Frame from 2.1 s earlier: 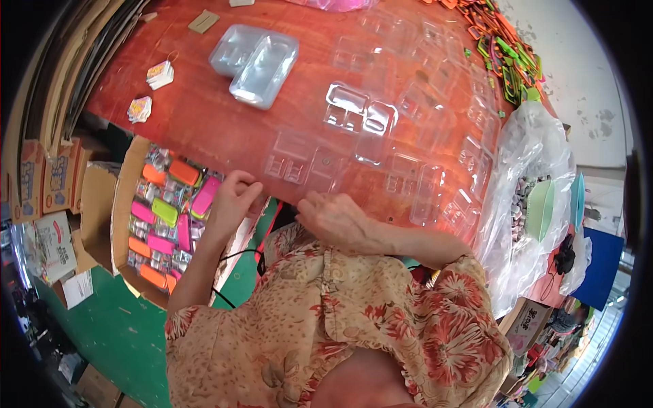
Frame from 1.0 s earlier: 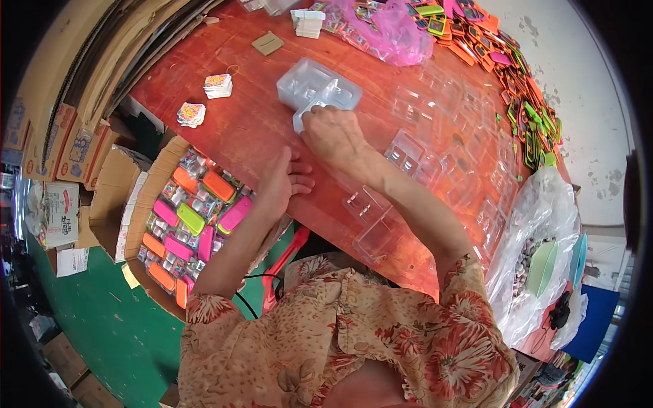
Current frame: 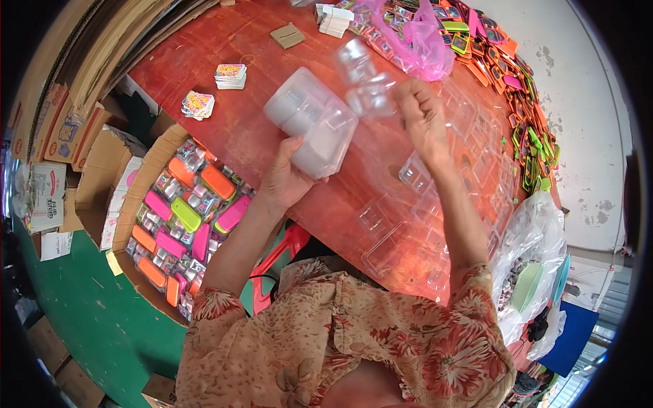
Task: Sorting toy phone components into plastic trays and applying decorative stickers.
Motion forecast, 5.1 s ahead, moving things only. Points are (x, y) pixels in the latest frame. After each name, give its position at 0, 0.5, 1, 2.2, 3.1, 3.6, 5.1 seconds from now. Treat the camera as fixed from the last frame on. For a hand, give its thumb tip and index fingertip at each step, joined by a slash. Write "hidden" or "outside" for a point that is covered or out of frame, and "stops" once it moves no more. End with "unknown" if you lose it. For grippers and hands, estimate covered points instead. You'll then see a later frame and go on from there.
short stack of clear plastic trays: (312, 120) (297, 120) (312, 113) (201, 26) (209, 29) stops
clear plastic tray: (365, 80) (389, 86) (387, 86) (387, 86) (391, 86) (374, 89) (381, 86)
clear plastic tray: hidden hidden hidden (319, 117) (326, 136) (320, 159) (320, 159)
left hand: (297, 137)/(322, 131) (281, 135)/(310, 130) (295, 138)/(322, 133) (199, 40)/(183, 47) (341, 151)/(342, 133) (374, 110)/(384, 117) (290, 88)/(291, 83)
right hand: (392, 106)/(391, 110) (372, 113)/(381, 106) (332, 161)/(330, 162) (345, 157)/(344, 149) (383, 115)/(386, 111) (376, 130)/(373, 132) (378, 117)/(384, 117)

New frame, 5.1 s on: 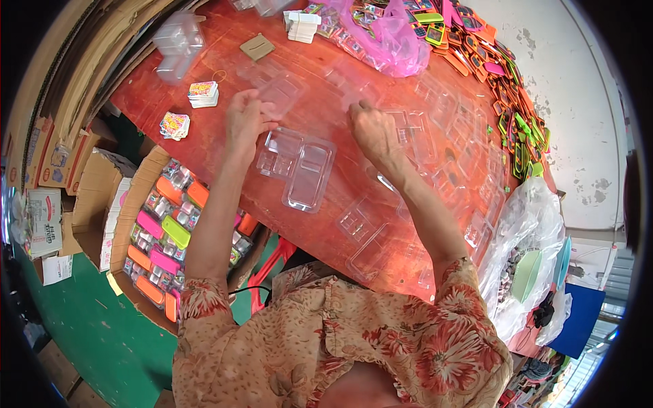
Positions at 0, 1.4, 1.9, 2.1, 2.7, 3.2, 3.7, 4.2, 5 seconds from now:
short stack of clear plastic trays: (179, 46) (179, 46) (179, 46) (179, 46) (179, 46) (179, 46) (179, 46) (179, 46) (190, 56)
clear plastic tray: (353, 87) (350, 134) (350, 134) (350, 134) (350, 134) (350, 134) (350, 134) hidden hidden
clear plastic tray: (296, 168) (255, 174) (256, 168) (252, 171) (251, 181) (223, 178) (222, 158) hidden hidden
left hand: (260, 99)/(261, 94) (228, 209)/(228, 205) (249, 211)/(257, 204) (257, 206)/(269, 200) (262, 219)/(258, 196) (213, 215)/(209, 195) (234, 199)/(231, 176) (188, 92)/(172, 87) (179, 50)/(155, 57)
right hand: (352, 118)/(359, 118) (245, 225)/(251, 209) (274, 213)/(276, 206) (274, 219)/(278, 212) (281, 228)/(290, 228) (296, 230)/(309, 217) (251, 209)/(254, 203) (301, 101)/(304, 98) (211, 127)/(213, 97)

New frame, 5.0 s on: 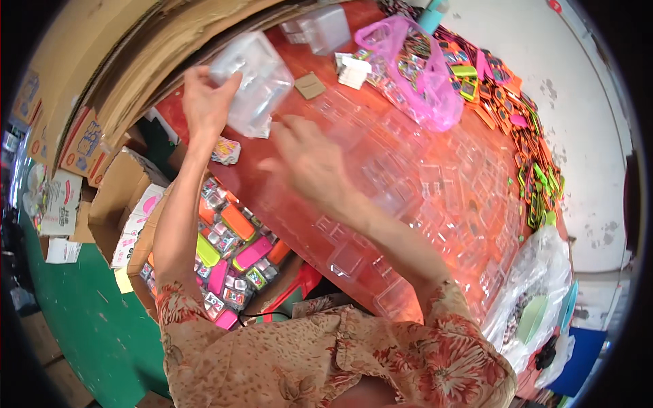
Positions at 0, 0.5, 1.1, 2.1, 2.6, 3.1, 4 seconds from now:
short stack of clear plastic trays: (252, 82) (260, 187) (265, 195) (250, 218) (183, 214) (184, 132) (200, 102)
clear plastic tray: hidden hidden hidden hidden (252, 186) (281, 193) (281, 194)
left hand: (242, 73)/(216, 73) (236, 190)/(226, 175) (244, 206)/(256, 187) (238, 262)/(233, 214) (165, 241)/(175, 221) (161, 138)/(173, 135) (296, 42)/(268, 33)
right hand: (270, 158)/(277, 131) (265, 217)/(276, 212) (301, 175)/(293, 178) (253, 264)/(250, 258) (263, 237)/(269, 237) (280, 238)/(286, 229) (362, 274)/(365, 264)

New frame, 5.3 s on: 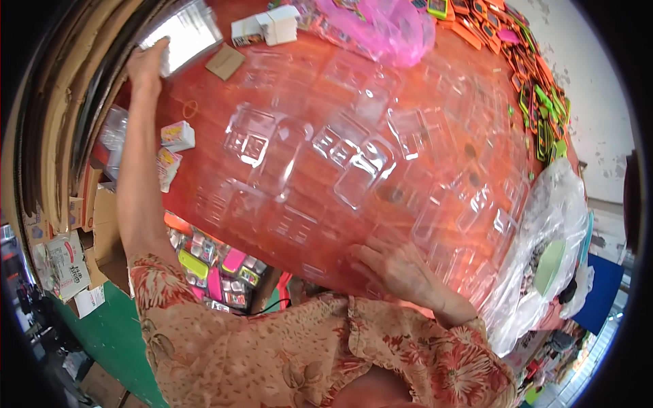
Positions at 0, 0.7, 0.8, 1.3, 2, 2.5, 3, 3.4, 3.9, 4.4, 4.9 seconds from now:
tall stack of clear plastic trays: (184, 36) (177, 52) (176, 56) (179, 46) stops
clear plastic tray: (230, 209) (230, 209) (230, 209) (230, 209) (315, 203) hidden hidden hidden hidden hidden hidden
mint green plastic basket: (550, 269) (550, 269) (550, 269) (550, 269) (550, 269) (550, 269) (553, 263) (558, 252) (573, 258) (551, 222) (524, 93)
left hand: (170, 40)/(160, 44) (159, 60)/(137, 48) (155, 66)/(133, 55) (271, 171)/(261, 127) (349, 248)/(339, 207) (409, 250)/(418, 214) (412, 256)/(422, 224) (408, 261)/(427, 239) (429, 260)/(443, 236) (537, 220)/(520, 174) (507, 56)/(490, 60)
right hand: (361, 266)/(364, 256) (360, 274)/(362, 262) (362, 276)/(363, 264) (385, 270)/(387, 247) (381, 263)/(389, 232) (445, 230)/(458, 209) (539, 262)/(541, 263) (560, 262)/(562, 258) (554, 270)/(557, 265) (516, 241)/(522, 236) (501, 108)/(504, 92)

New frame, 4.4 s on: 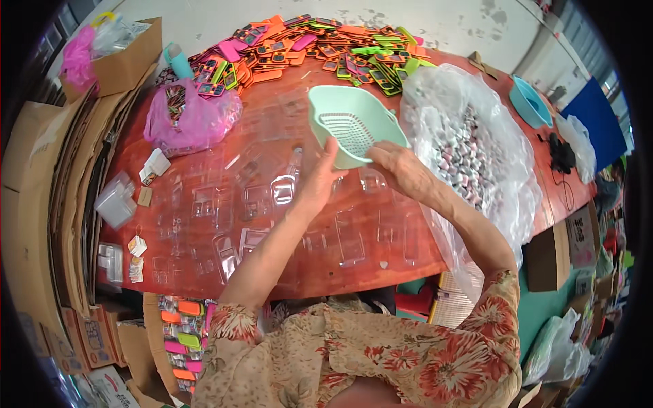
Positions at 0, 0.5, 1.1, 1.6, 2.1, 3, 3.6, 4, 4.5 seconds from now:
mint green plastic basket: (355, 125) (285, 80) (313, 53) (326, 57) (319, 57) (307, 69) (307, 72) (316, 66) (295, 70)
green toy phone: hidden hidden hidden hidden (317, 56) (291, 81) (292, 87) (306, 82) (282, 87)
green toy phone: hidden hidden hidden hidden (324, 57) (314, 74) (315, 79) (316, 72) hidden
magenta toy phone: hidden hidden hidden hidden (330, 38) (313, 57) (314, 63) (323, 49) (300, 52)
orange toy phone: hidden hidden hidden hidden hidden hidden hidden (331, 59) (303, 77)
magenta toy phone: hidden hidden hidden hidden hidden hidden hidden (321, 53) (288, 68)
left hand: (332, 140)/(328, 126) (258, 74)/(267, 83) (318, 50)/(292, 50) (333, 60)/(303, 57) (312, 63)/(311, 65) (285, 78)/(291, 81) (283, 82)/(290, 85) (293, 81)/(301, 80) (266, 84)/(278, 82)
right hand: (378, 170)/(374, 161) (289, 103)/(284, 92) (394, 111)/(389, 83) (373, 82)/(367, 71) (327, 47)/(329, 36) (361, 87)/(354, 77) (367, 83)/(368, 82) (334, 31)/(334, 37) (331, 109)/(325, 103)

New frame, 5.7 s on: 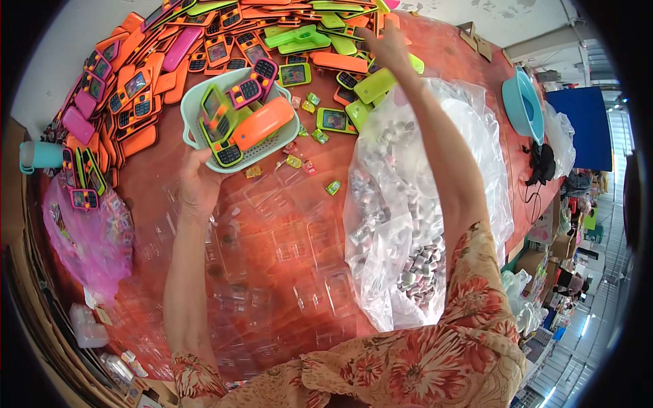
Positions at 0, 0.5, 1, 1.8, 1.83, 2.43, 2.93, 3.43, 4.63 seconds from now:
mint green plastic basket: (240, 118) (232, 122) (226, 126) (215, 127) (217, 125) (226, 114) stops
magenta toy phone: (264, 71) (254, 73) (245, 74) (231, 78) (235, 75) (244, 64) (244, 64) (244, 64) hidden
orange toy phone: (262, 123) (258, 123) (254, 124) (243, 125) (246, 123) (255, 117) (250, 124) (258, 115) (257, 112)
magenta toy phone: (246, 93) (241, 96) (237, 98) (223, 100) (227, 97) hidden hidden hidden (234, 91)
green toy phone: (375, 85) (324, 84) (219, 130) (209, 139) (212, 136) (223, 119) (227, 117) hidden hidden
green toy phone: hidden (332, 48) (197, 111) (187, 115) (190, 113) (204, 95) (203, 96) (203, 93) (203, 88)
orange toy phone: hidden hidden hidden (263, 23) (257, 26) (205, 134) (207, 134) (200, 135) (197, 136)
green toy gun: (298, 39) (298, 39) (298, 39) (264, 4) (255, 1) (238, 89) (226, 89) (238, 86) (328, 17)
green toy phone: hidden hidden hidden hidden hidden hidden (253, 66) (228, 122) (224, 124)
pink toy phone: hidden (374, 80) (374, 80) (374, 80) (374, 80) (374, 80) (374, 80) (374, 80) (263, 73)
right hand: (353, 35)/(373, 31) (325, 52)/(348, 36) (269, 63)/(260, 24) (258, 44)/(268, 34) (239, 46)/(252, 35) (322, 90)/(339, 74) (242, 92)/(256, 45) (271, 105)/(268, 82) (263, 44)/(284, 37)

